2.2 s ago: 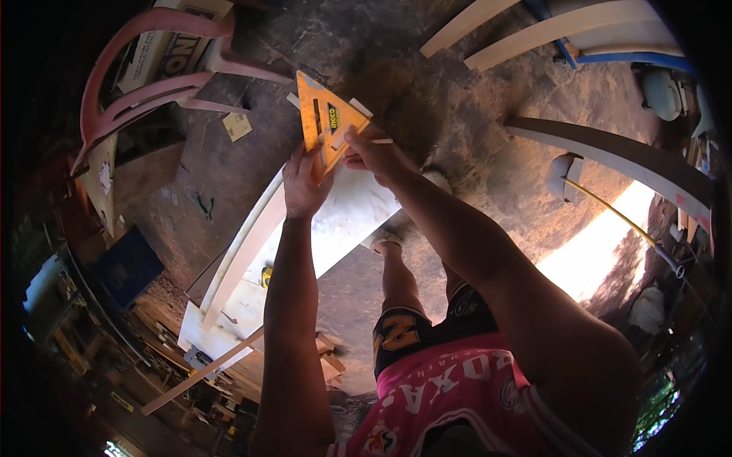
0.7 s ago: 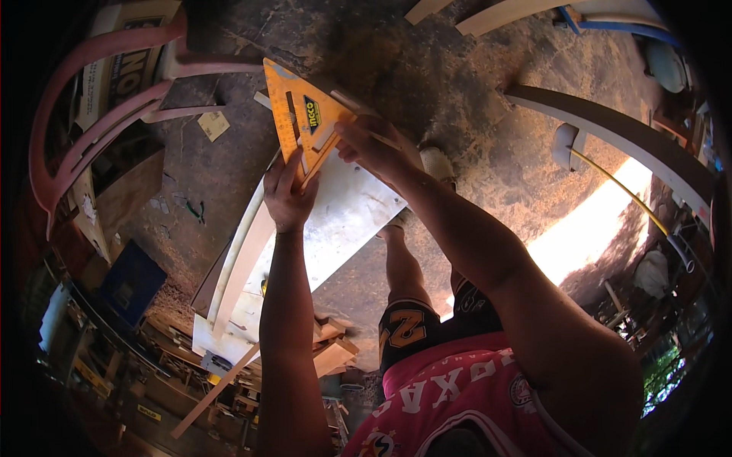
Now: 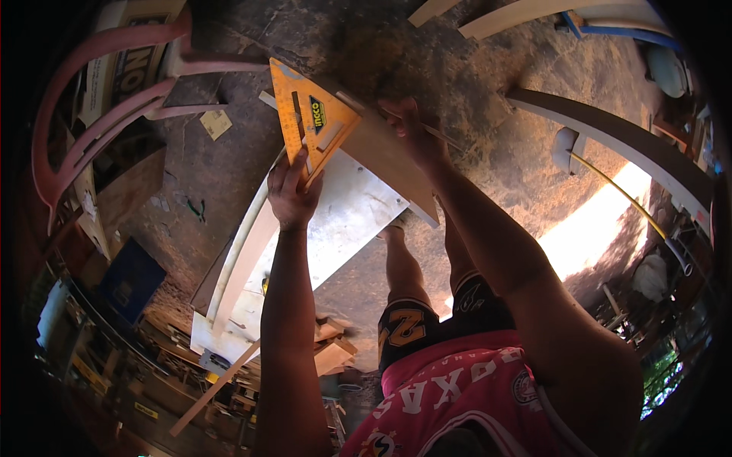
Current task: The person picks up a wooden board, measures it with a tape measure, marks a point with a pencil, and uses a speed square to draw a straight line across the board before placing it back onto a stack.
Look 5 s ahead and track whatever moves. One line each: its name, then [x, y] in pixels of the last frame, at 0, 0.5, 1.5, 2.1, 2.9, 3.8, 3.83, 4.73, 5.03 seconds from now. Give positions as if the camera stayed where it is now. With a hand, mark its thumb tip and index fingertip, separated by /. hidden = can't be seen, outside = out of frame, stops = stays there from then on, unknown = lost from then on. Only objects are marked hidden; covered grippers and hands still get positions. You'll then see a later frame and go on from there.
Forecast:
orange speed square: [310, 115] [307, 117] [305, 117] [308, 118] [238, 365] hidden hidden hidden hidden
pale wooden pencil: [426, 127] [390, 116] [387, 116] [458, 171] [273, 212] [299, 284] [326, 275] hidden hidden
long pale wooden board: [252, 246] [252, 246] [252, 246] [252, 246] [258, 238] [343, 95] [365, 70] hidden hidden
left hand: [316, 173]/[303, 150] [320, 173]/[305, 150] [320, 173]/[305, 149] [322, 172]/[307, 148] [283, 328]/[276, 328] [250, 297]/[211, 287] [254, 293]/[224, 280] unknown
right hand: [387, 112]/[382, 112] [357, 110]/[361, 105] [349, 107]/[353, 103] [424, 166]/[424, 159] [284, 221]/[250, 209] [351, 294]/[264, 264] [375, 283]/[274, 251] unknown

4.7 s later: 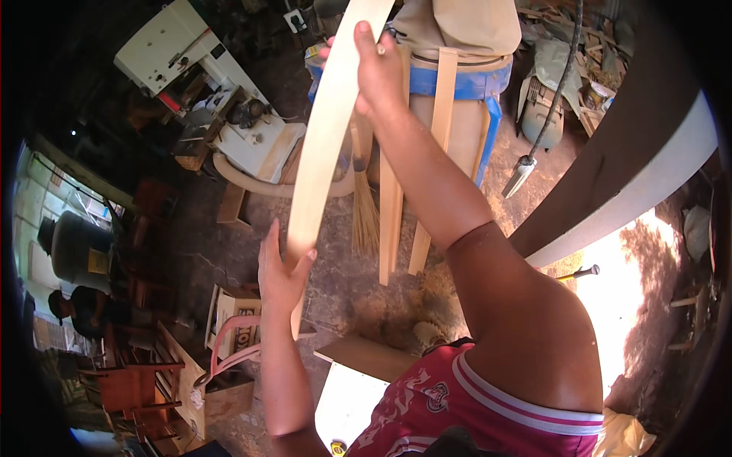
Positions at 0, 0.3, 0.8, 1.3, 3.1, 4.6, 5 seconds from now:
pale wooden pencil: [381, 49] [407, 71] [428, 149] [433, 159] hidden outside outside
long pale wooden board: [327, 126] [377, 114] [419, 106] [430, 147] [430, 195] stops
left hand: [308, 256]/[279, 227] [311, 321]/[292, 292] [310, 373]/[299, 357] [329, 371]/[321, 361] [369, 410]/[359, 408] outside unknown
right hand: [362, 27]/[353, 33] [384, 50]/[387, 54] [411, 129]/[422, 135] [423, 142]/[431, 154] [406, 274]/[407, 274] outside outside/[325, 453]

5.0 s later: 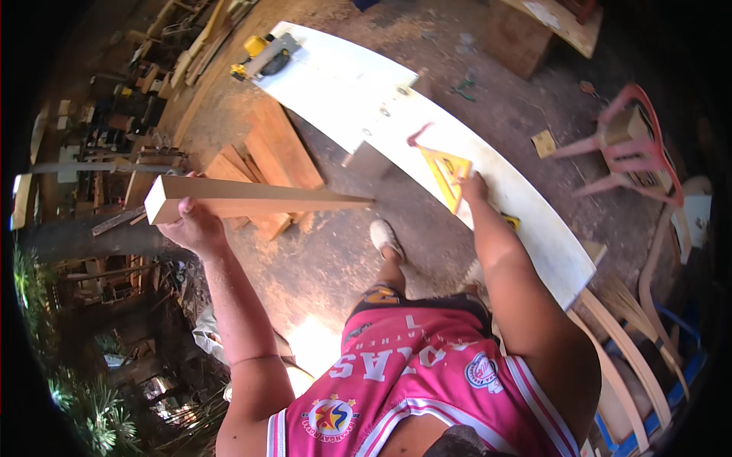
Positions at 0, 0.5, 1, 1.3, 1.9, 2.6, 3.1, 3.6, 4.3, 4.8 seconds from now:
orange speed square: [448, 174] [463, 184] [206, 156] [183, 166] [170, 191] [168, 177] [170, 171] [170, 170] [165, 163] [164, 164]
pale wooden pencil: [468, 175] [419, 154] [254, 106] [224, 119] [206, 150] [179, 142] [182, 140] [182, 140] [173, 136] [161, 137]
long pale wooden board: [257, 198] [143, 165] [179, 175] [201, 197] [206, 206] [203, 207] [205, 206] [208, 205] [204, 201] [200, 201]
left hand: [180, 194]/[175, 177] [169, 133]/[163, 131] [204, 127]/[194, 115] [194, 160]/[205, 130] [216, 178]/[215, 154] [205, 157]/[199, 146] [207, 151]/[201, 141] [208, 150]/[205, 143] [200, 146]/[199, 133] [200, 144]/[200, 133]
right hand: [457, 177]/[473, 175] [478, 184]/[480, 179] [219, 106]/[235, 83] [194, 131]/[211, 103] [178, 162]/[195, 133] [168, 160]/[150, 147] [164, 149]/[155, 135] [162, 150]/[157, 134] [161, 146]/[146, 132] [159, 151]/[138, 144]

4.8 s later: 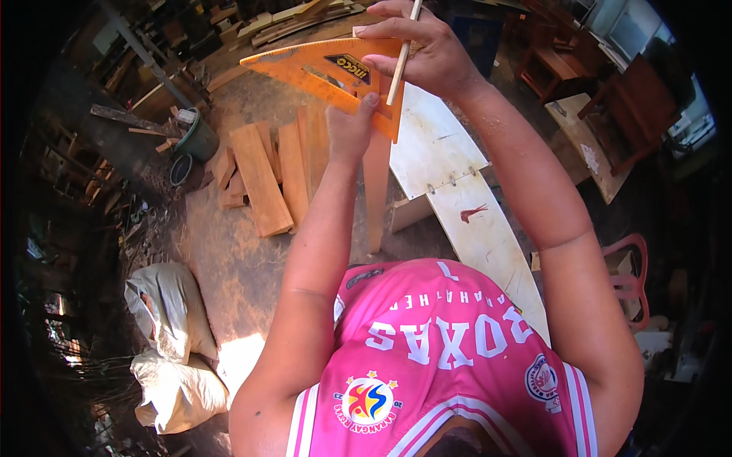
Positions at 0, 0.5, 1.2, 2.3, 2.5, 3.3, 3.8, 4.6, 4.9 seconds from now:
orange speed square: [341, 75] [343, 79] [341, 47] [334, 46] [349, 85] [443, 224] [444, 260] [502, 272] [535, 258]
pale wooden pencil: [404, 53] [415, 49] [385, 25] [384, 20] [403, 68] [452, 194] [441, 217] [498, 227] [584, 255]
long pale wooden board: [376, 149] [374, 150] [365, 124] [361, 129] [371, 141] [242, 111] [216, 189] [326, 227] [381, 232]
left hand: [375, 94]/[371, 84] [373, 97]/[370, 88] [363, 62]/[363, 56] [357, 62]/[356, 56] [384, 137]/[381, 118] unknown
right hand: [374, 59]/[369, 28] [379, 64]/[374, 41] [361, 20]/[365, 1] [356, 27]/[366, 7] [375, 56]/[385, 30] [434, 187]/[423, 194] [417, 226]/[417, 241] [483, 258]/[478, 250] [517, 244]/[515, 235]

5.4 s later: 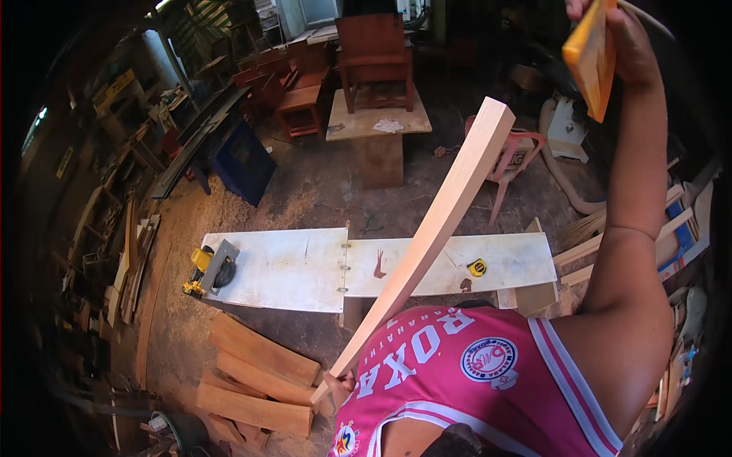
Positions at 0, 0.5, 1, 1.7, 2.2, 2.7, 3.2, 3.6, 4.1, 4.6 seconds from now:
orange speed square: [592, 55] [505, 172] [329, 239] [319, 266] [312, 256] [305, 253] [306, 256] [306, 257] [278, 246] [263, 247]
pale wooden pencil: hidden [554, 174] [421, 208] [362, 228] [359, 219] [350, 220] [362, 223] [365, 231] [326, 221] [295, 220]
long pale wooden board: [426, 246] [426, 252] [365, 275] [354, 283] [356, 279] [353, 279] [354, 284] [355, 286] [334, 279] [322, 282]
left hand: [325, 366]/[332, 366] [316, 364]/[325, 367] [317, 333]/[312, 323] [336, 268]/[322, 260] [334, 263]/[316, 252] [325, 255]/[308, 247] [325, 257]/[314, 251] [326, 258]/[315, 252] [298, 248]/[287, 240] [280, 248]/[267, 239]
right hand: [615, 28]/[589, 3] [536, 161]/[510, 137] [356, 212]/[366, 185] [327, 250]/[339, 225] [321, 240]/[334, 201] [313, 233]/[320, 196] [323, 229]/[318, 213] [323, 228]/[320, 215] [301, 225]/[284, 207] [277, 230]/[254, 216]

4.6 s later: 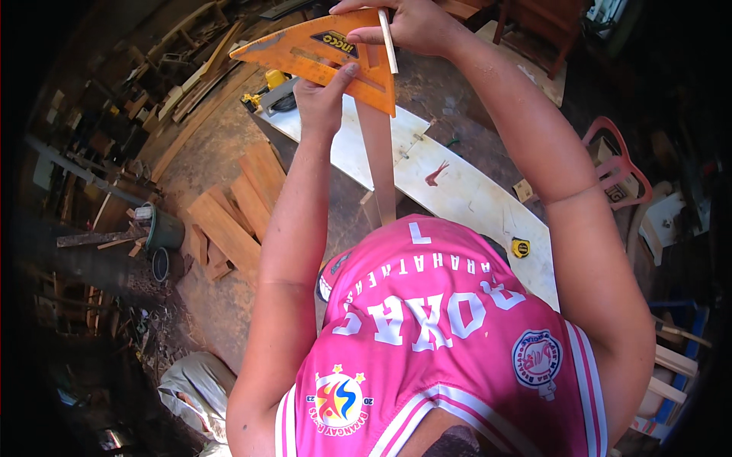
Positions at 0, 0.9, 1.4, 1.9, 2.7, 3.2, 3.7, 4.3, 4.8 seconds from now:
orange speed square: [334, 55] [440, 158] [431, 202] stops
pale wooden pencil: [388, 40] hidden hidden [426, 276] [539, 295] [575, 300] [561, 290] [542, 258] [492, 224]
long pale wooden board: [375, 128] [306, 162] [343, 202] [226, 170] [502, 247] [510, 237] [504, 237] [507, 235] [502, 200]
yellow and black tape measure: [520, 247] [520, 247] [520, 247] [520, 247] [520, 247] [520, 247] [520, 247] [517, 254] [491, 200]
left hand: [352, 67]/[345, 55] [344, 181]/[342, 166] [354, 209]/[341, 199] unknown
right hand: [360, 39]/[343, 12] [449, 169]/[446, 172] [437, 208]/[446, 210] [415, 269]/[398, 269] [574, 323]/[580, 324] [569, 293]/[574, 291] [554, 286]/[559, 282] [533, 262]/[541, 244] [481, 226]/[476, 210]

